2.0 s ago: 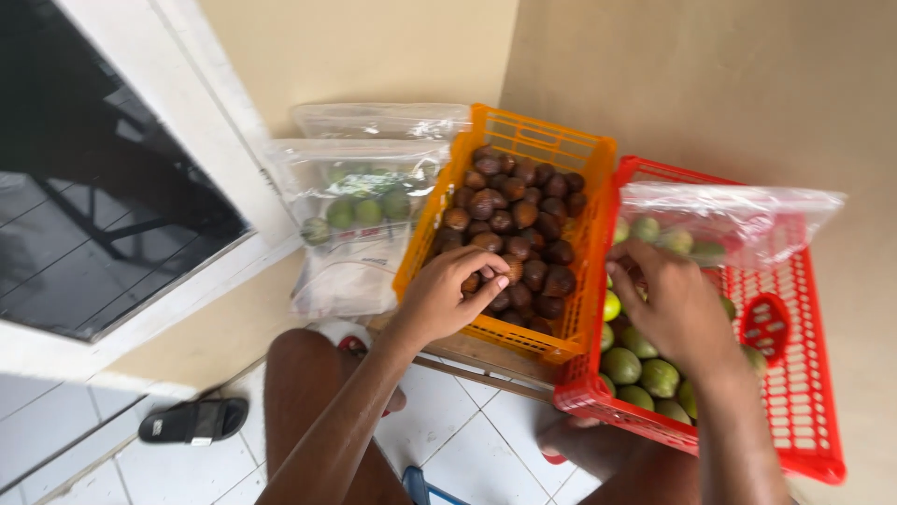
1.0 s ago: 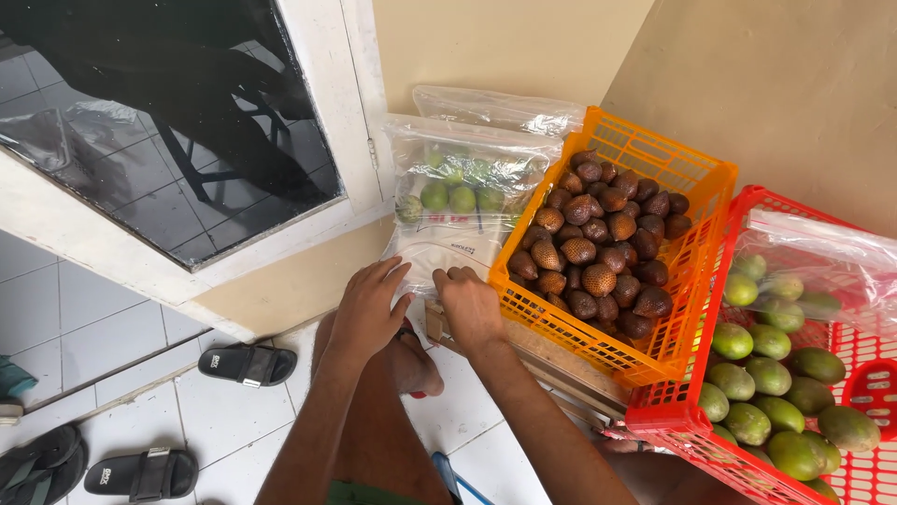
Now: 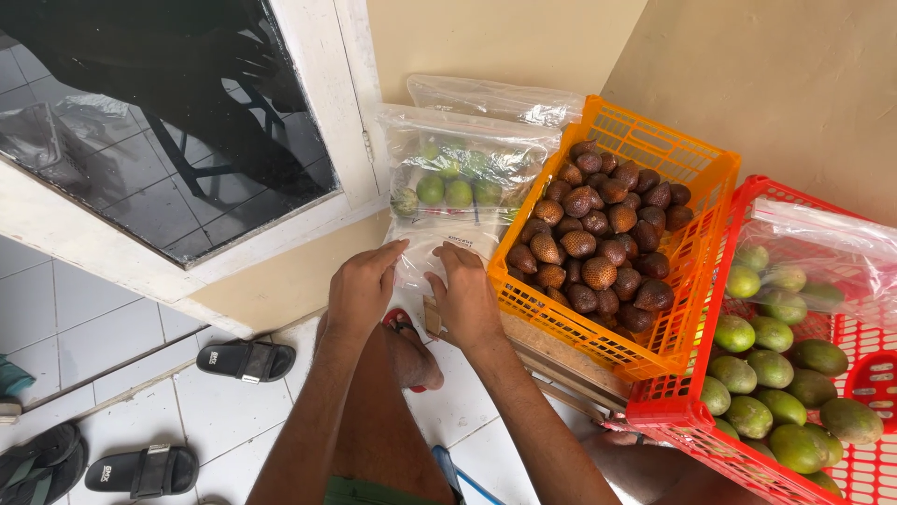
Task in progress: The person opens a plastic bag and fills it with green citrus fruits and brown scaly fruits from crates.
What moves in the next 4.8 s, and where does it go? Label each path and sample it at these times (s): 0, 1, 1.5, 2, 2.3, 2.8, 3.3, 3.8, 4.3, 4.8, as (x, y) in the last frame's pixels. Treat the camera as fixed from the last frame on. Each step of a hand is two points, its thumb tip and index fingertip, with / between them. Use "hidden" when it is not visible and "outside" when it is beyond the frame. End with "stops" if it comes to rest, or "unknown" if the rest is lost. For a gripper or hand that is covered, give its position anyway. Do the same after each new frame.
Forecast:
clear zip bag with red seal line: hidden hidden hidden hidden hidden (438, 292) (489, 276) (651, 284) (690, 235) (648, 210)
left hand: (391, 264)/(403, 242) (423, 268)/(416, 234) (409, 276)/(399, 285) (443, 321)/(450, 277) (442, 311)/(442, 286) (467, 298)/(453, 271) (491, 315)/(481, 253) (570, 391)/(564, 376) (708, 196)/(717, 219) (659, 256)/(654, 245)
right hand: (433, 273)/(435, 251) (435, 277)/(435, 267) (430, 292)/(413, 284) (451, 278)/(440, 238) (455, 276)/(435, 267) (453, 332)/(447, 327) (570, 313)/(576, 299) (816, 263)/(846, 236) (708, 331)/(722, 303) (712, 237)/(700, 226)

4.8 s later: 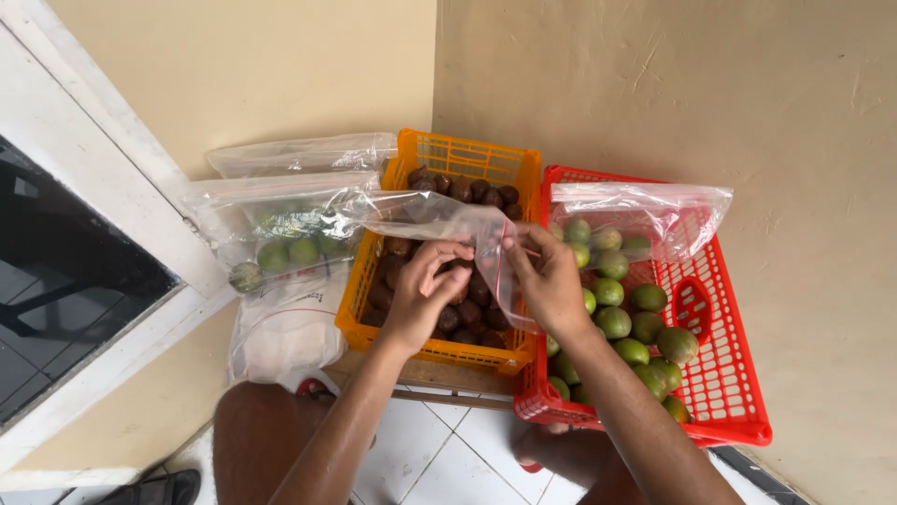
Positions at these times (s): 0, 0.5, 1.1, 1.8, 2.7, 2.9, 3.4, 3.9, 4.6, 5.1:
clear zip bag with red seal line: (448, 231) (463, 243) (445, 254) (460, 209) (463, 280) (455, 282) (455, 284) (459, 320) (461, 307) (497, 303)
left hand: (466, 272)/(467, 260) (448, 210)/(428, 183) (435, 221)/(436, 223) (480, 238)/(494, 247) (448, 349)/(425, 304) (373, 345)/(361, 324) (367, 317)/(375, 302) (351, 323)/(368, 321) (363, 290)/(372, 298) (401, 300)/(412, 293)
right hand: (507, 240)/(496, 233) (481, 264)/(474, 244) (465, 290)/(452, 287) (479, 277)/(502, 254) (552, 332)/(551, 315) (533, 351)/(524, 317) (540, 349)/(544, 327) (578, 346)/(568, 334) (555, 342)/(554, 340) (602, 341)/(605, 321)

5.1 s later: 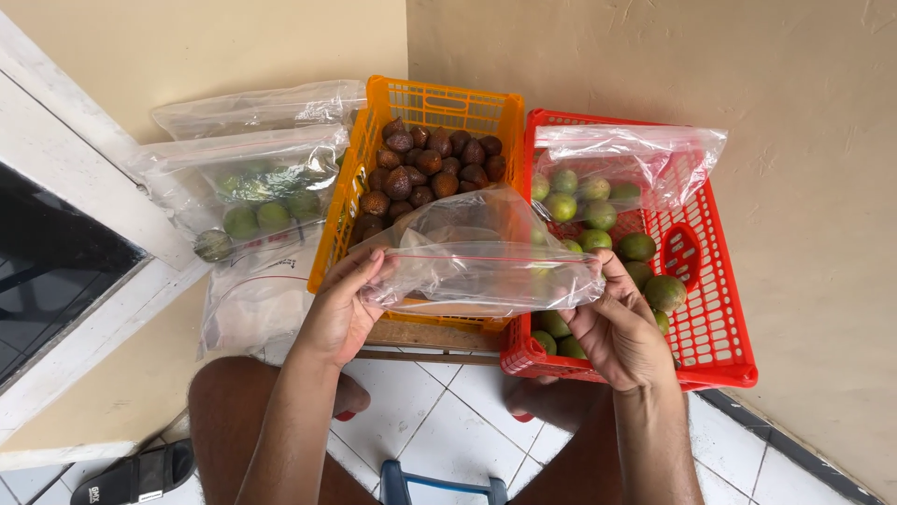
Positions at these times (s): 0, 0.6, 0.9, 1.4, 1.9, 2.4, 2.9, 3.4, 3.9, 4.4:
clear zip bag with red seal line: (476, 254) (462, 259) (468, 257) (464, 252) (460, 259) (456, 253) (482, 200) (436, 198) (453, 190) (444, 197)
left hand: (376, 256)/(387, 248) (355, 237)/(372, 205) (354, 242)/(377, 212) (400, 279)/(385, 233) (371, 263)/(371, 270) (361, 298)/(363, 244) (273, 233)/(212, 144) (353, 212)/(355, 173) (357, 220)/(356, 197) (325, 207)/(323, 206)
right hand: (587, 287)/(590, 266) (560, 319)/(560, 286) (564, 296)/(571, 271) (538, 305)/(558, 231) (555, 267)/(558, 260) (572, 283)/(550, 242) (664, 232)/(785, 94) (543, 249)/(514, 180) (525, 244)/(531, 167) (534, 256)/(536, 182)

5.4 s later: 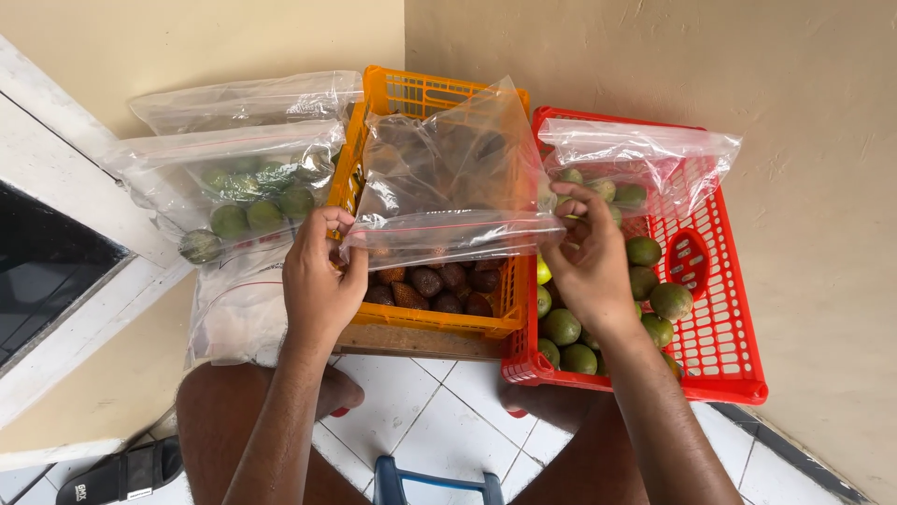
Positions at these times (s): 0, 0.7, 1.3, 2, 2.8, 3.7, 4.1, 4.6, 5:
clear zip bag with red seal line: (451, 182) (466, 188) (456, 189) (444, 182) (454, 184) (446, 188) (445, 190) (438, 193) (434, 193)
left hand: (358, 239)/(347, 225) (356, 239)/(345, 234) (357, 240)/(347, 234) (331, 228)/(319, 232) (349, 245)/(342, 236) (352, 248)/(366, 232) (338, 240)/(345, 214) (331, 251)/(344, 224) (328, 254)/(339, 231)
right hand: (544, 243)/(555, 188) (558, 233)/(550, 207) (557, 253)/(548, 201) (561, 238)/(565, 209) (580, 233)/(585, 215) (570, 234)/(573, 221) (563, 234)/(566, 217) (556, 235)/(554, 220) (550, 234)/(551, 219)

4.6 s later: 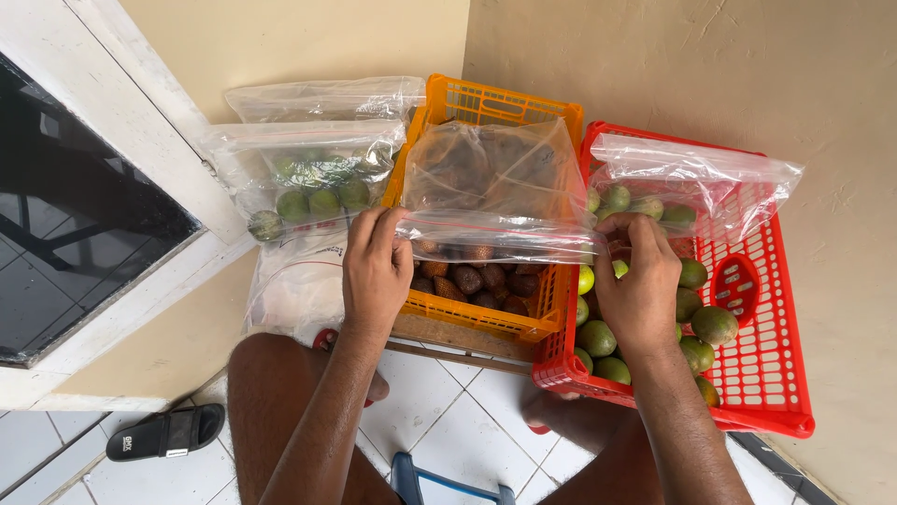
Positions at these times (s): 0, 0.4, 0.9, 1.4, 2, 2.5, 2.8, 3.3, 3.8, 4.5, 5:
clear zip bag with red seal line: (495, 192) (491, 192) (493, 192) (497, 190) (492, 202) (490, 247) (507, 244) (507, 254) (507, 254) (513, 252) (499, 243)
left hand: (388, 238)/(404, 213) (385, 240)/(399, 220) (382, 232)/(381, 204) (384, 231)/(380, 223) (403, 245)/(393, 226) (371, 242)/(384, 235) (393, 223)/(407, 220) (417, 226)/(426, 254) (392, 232)/(406, 221) (435, 225)/(456, 236) (414, 239)/(418, 221)
right hand: (605, 244)/(605, 228) (599, 242)/(602, 227) (603, 240)/(610, 222) (613, 242)/(616, 219) (578, 254)/(589, 240) (608, 248)/(606, 237) (643, 242)/(647, 223) (576, 271)/(580, 239) (622, 231)/(595, 231) (608, 240)/(574, 246) (592, 254)/(600, 213)

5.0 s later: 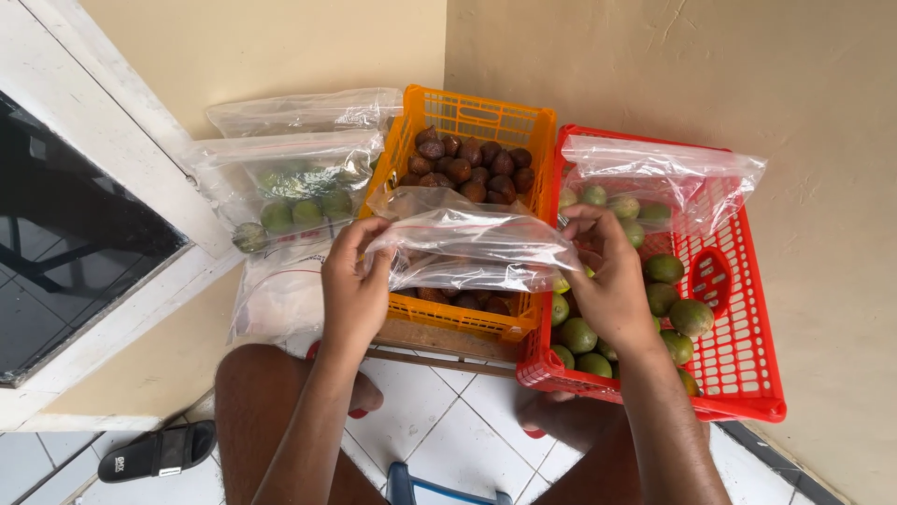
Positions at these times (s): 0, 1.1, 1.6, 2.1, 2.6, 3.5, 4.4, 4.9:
clear zip bag with red seal line: (469, 243) (485, 250) (493, 260) (491, 241) (493, 252) (487, 252) (497, 274) (495, 245)
left hand: (387, 242)/(390, 225) (385, 244)/(385, 222) (426, 259)/(412, 237) (442, 205)/(444, 218) (455, 239)/(433, 226) (417, 255)/(414, 236) (383, 252)/(402, 241) (425, 253)/(419, 220)
right hand: (560, 250)/(566, 210) (592, 244)/(572, 213) (583, 287)/(584, 253) (556, 234)/(583, 209) (575, 250)/(563, 303) (580, 274)/(576, 262) (621, 250)/(598, 239) (522, 269)/(558, 204)

